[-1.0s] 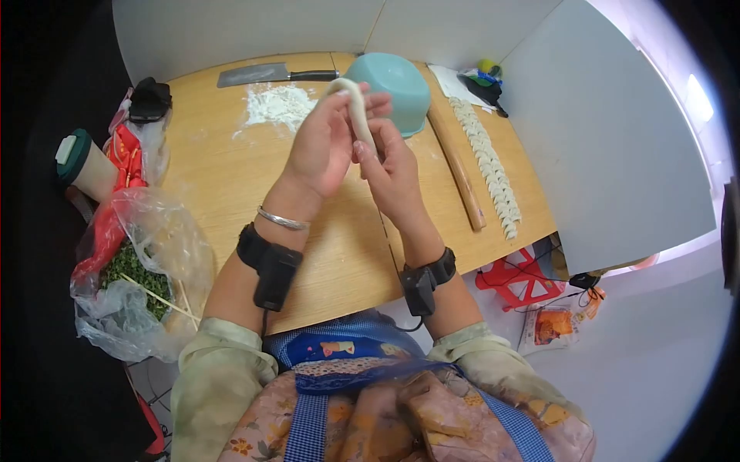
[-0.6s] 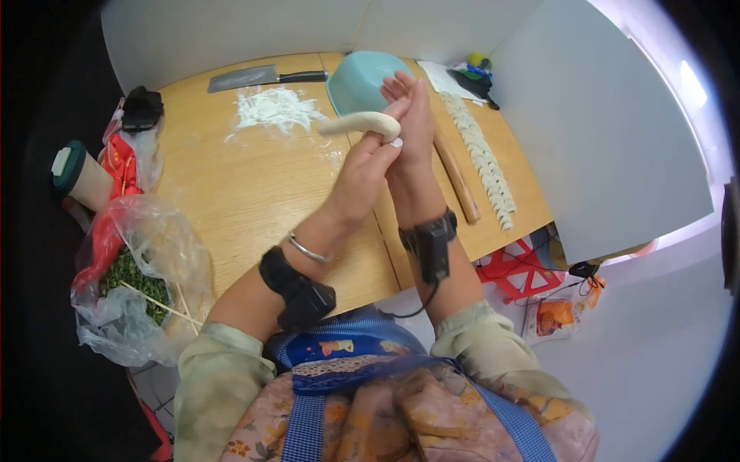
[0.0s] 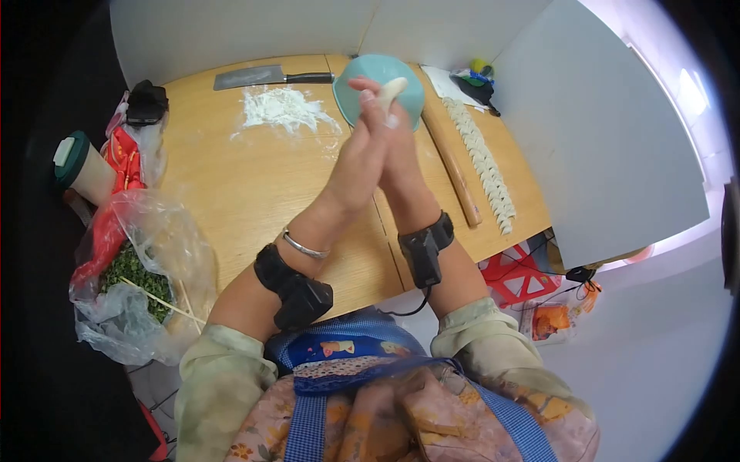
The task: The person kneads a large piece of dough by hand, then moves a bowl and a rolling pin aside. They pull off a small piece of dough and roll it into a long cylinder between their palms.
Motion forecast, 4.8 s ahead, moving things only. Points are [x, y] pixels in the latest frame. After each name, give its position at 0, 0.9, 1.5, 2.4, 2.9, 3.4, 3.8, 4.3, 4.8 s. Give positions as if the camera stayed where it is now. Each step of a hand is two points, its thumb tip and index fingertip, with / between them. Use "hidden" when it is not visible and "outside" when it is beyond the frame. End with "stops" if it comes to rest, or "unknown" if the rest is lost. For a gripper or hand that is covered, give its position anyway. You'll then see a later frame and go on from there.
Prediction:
long white dough piece: [390, 92] [409, 99] [416, 121] [423, 150] [425, 146] [403, 131] [356, 82] [330, 112] [355, 163]
left hand: [363, 99]/[382, 89] [352, 96]/[377, 81] [392, 129]/[387, 96] [414, 161]/[413, 181] [409, 156]/[410, 178] [356, 122]/[359, 124] [275, 64]/[314, 61] [333, 97]/[357, 86] [316, 96]/[341, 86]
right hand: [368, 91]/[356, 82] [398, 85]/[377, 88] [414, 93]/[386, 73] [474, 113]/[459, 110] [494, 114]/[482, 109] [493, 124]/[479, 119] [452, 127]/[440, 124] [412, 133]/[398, 132] [352, 170]/[349, 122]

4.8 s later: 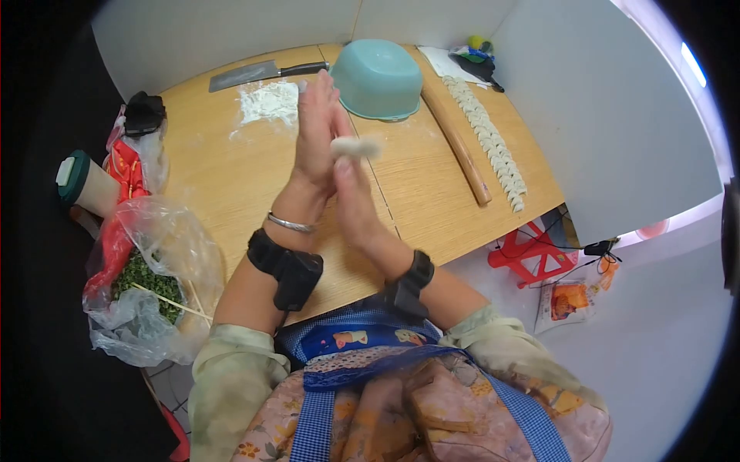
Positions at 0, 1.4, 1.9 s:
long white dough piece: [349, 148] [400, 124] [411, 117]
left hand: [301, 84]/[329, 72] [386, 99]/[388, 92] [392, 108]/[410, 135]
right hand: [343, 154]/[339, 107] [424, 75]/[390, 75] [455, 61]/[434, 67]

